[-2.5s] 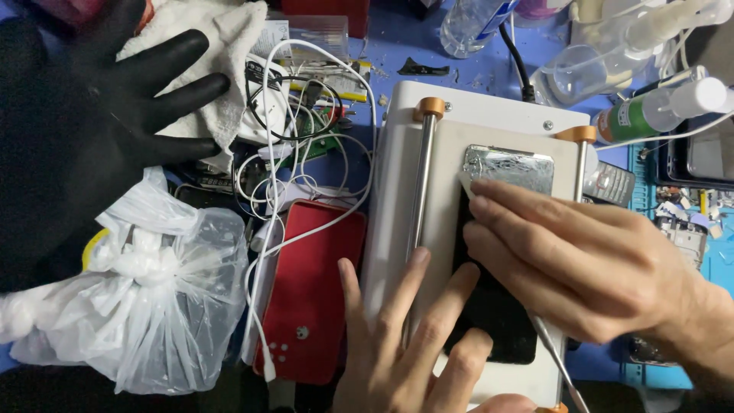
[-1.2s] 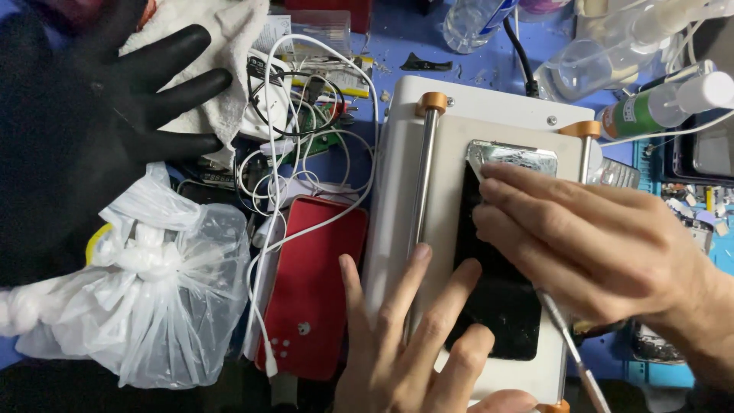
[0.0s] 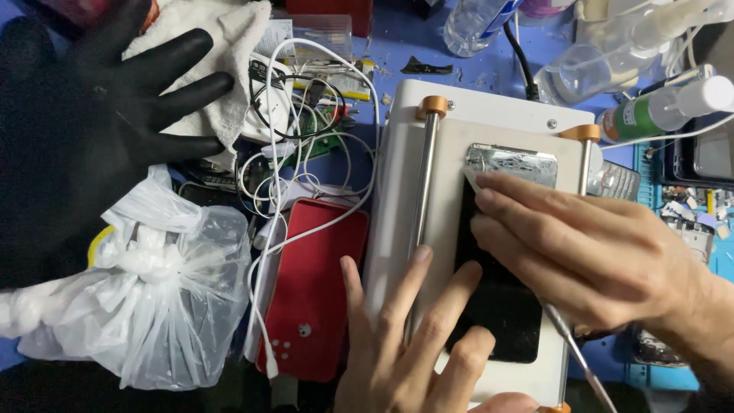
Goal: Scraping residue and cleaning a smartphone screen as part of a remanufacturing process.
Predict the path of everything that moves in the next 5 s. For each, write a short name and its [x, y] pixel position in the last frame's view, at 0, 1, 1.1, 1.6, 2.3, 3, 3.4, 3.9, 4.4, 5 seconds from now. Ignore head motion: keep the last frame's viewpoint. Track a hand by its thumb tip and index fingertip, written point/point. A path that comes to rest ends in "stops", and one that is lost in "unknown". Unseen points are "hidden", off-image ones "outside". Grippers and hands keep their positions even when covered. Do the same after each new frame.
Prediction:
metal scalpel scraper: [537, 289] [544, 293] [545, 283] [550, 292] [555, 307] [526, 281] [540, 290] [536, 277] [541, 277] [534, 283]
left hand: [531, 394]/[471, 332] [534, 395]/[473, 328] [537, 398]/[475, 331] [516, 388]/[468, 330] [537, 394]/[471, 330] [523, 397]/[466, 332] stops
right hand: [504, 239]/[477, 212] [515, 244]/[486, 209] [515, 240]/[490, 202] [520, 254]/[506, 219] [524, 261]/[507, 228] [496, 229]/[470, 204] [508, 252]/[482, 219] [500, 232]/[474, 203] [499, 227]/[478, 200] [508, 234]/[482, 205]

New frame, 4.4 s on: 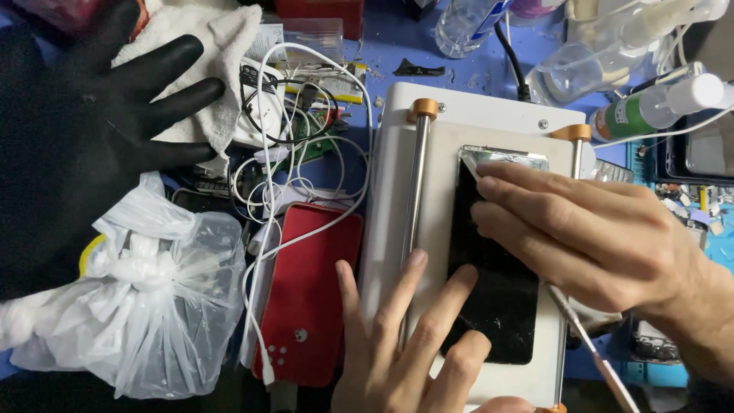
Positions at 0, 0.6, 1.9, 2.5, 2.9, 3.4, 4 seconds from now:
metal scalpel scraper: [547, 282] [540, 289] [537, 293] [574, 282] [590, 283] [568, 278] [555, 266]
left hand: [529, 399]/[468, 336] [527, 398]/[468, 337] [511, 391]/[458, 339] [504, 379]/[460, 332] [526, 392]/[468, 333] [512, 390]/[459, 336] [512, 395]/[460, 339]
right hand: [504, 232]/[483, 206] [513, 239]/[487, 211] [513, 243]/[494, 209] [538, 247]/[509, 206] [524, 225]/[512, 206] [509, 225]/[487, 199] [504, 213]/[475, 193]

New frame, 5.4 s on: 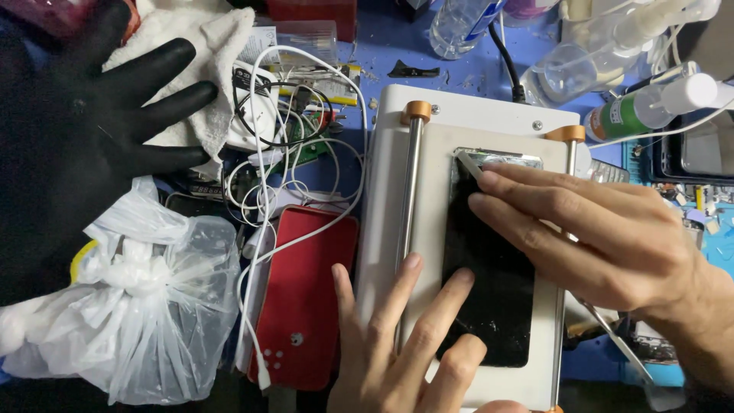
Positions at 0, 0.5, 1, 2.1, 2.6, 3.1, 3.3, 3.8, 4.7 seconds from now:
metal scalpel scraper: [555, 268] [557, 263] [572, 261] [580, 286] [561, 276] [540, 269] [523, 260] [523, 261] [534, 289]
left hand: [522, 402]/[465, 340] [521, 403]/[464, 344] [526, 402]/[466, 340] [529, 399]/[464, 340] [511, 395]/[457, 336] stops
right hand: [508, 218]/[482, 192] [507, 222]/[479, 197] [519, 227]/[484, 195] [521, 238]/[498, 204] [511, 226]/[475, 198] [492, 221]/[466, 192] [484, 215]/[458, 186] [484, 222]/[459, 194] [498, 234]/[468, 205]

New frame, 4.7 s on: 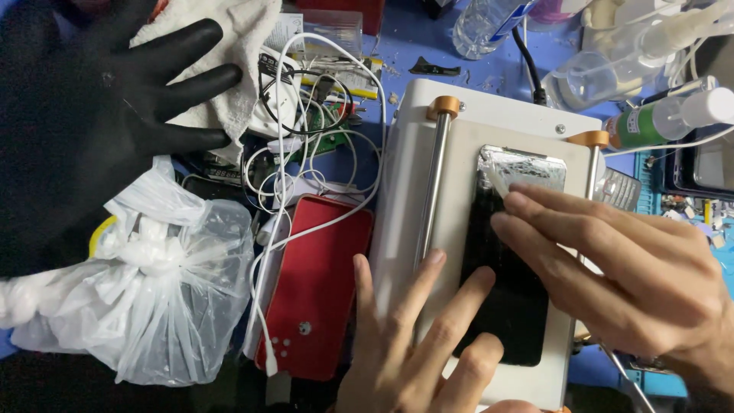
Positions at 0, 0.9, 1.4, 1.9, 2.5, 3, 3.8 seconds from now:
metal scalpel scraper: [571, 295] [555, 274] [564, 272] [561, 260] [671, 284] [718, 339] outside
left hand: [535, 400]/[476, 340] [541, 402]/[478, 341] [541, 405]/[479, 344] [538, 406]/[478, 344] outside/[488, 352] outside/[516, 310] outside/[507, 347]
right hand: [531, 238]/[504, 208] [523, 232]/[493, 196] [533, 220]/[503, 189] [526, 214]/[502, 183] [612, 235]/[596, 213] outside outside

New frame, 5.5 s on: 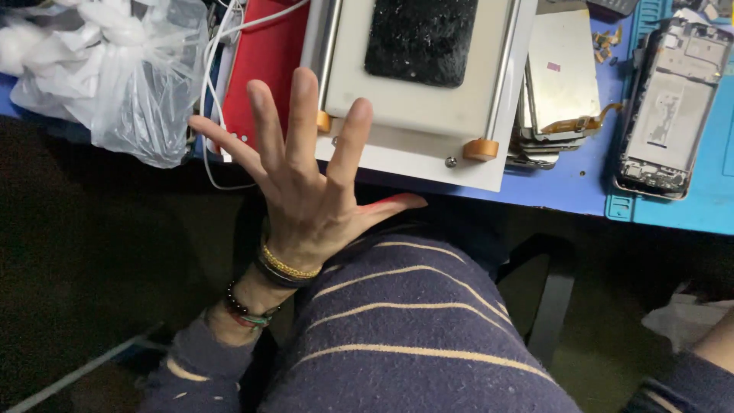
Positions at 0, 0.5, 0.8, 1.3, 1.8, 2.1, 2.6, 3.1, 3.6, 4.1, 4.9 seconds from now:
black smartphone screen panel: [427, 17] [427, 17] [427, 17] [427, 17] [427, 17] outside outside outside outside outside [686, 186]
left hand: [408, 208]/[364, 116] [429, 208]/[417, 92] [393, 90]/outside [412, 18]/[422, 23] outside outside outside outside outside outside outside

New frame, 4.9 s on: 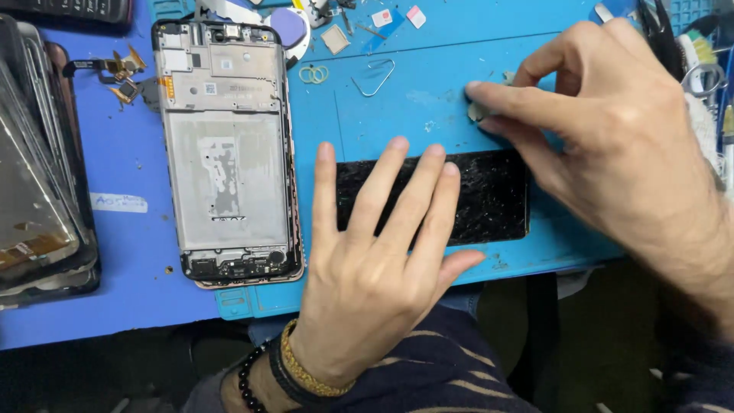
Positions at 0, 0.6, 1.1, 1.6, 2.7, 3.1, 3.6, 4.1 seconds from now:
black smartphone screen panel: [431, 200] [417, 189] [415, 192] [417, 191] [415, 200] [424, 193] [424, 195] [427, 201]
metal scalpel scraper: [676, 85] [646, 109] stops
small lump of adhesive residue: [477, 111] [603, 166] [489, 193] [472, 180] [467, 194] [465, 199] [469, 203] [473, 208]
left hand: [472, 256]/[444, 173] [467, 237]/[452, 168] [466, 246]/[445, 141] [452, 240]/[418, 153] [464, 240]/[456, 139] [473, 236]/[455, 137] [472, 240]/[454, 133] [472, 246]/[453, 130]
right hand: [494, 128]/[479, 90] [606, 178]/[619, 151] [508, 205]/[501, 179] [493, 199]/[483, 170] [474, 240]/[472, 195] [486, 225]/[474, 189] [490, 225]/[472, 192] [500, 232]/[477, 204]

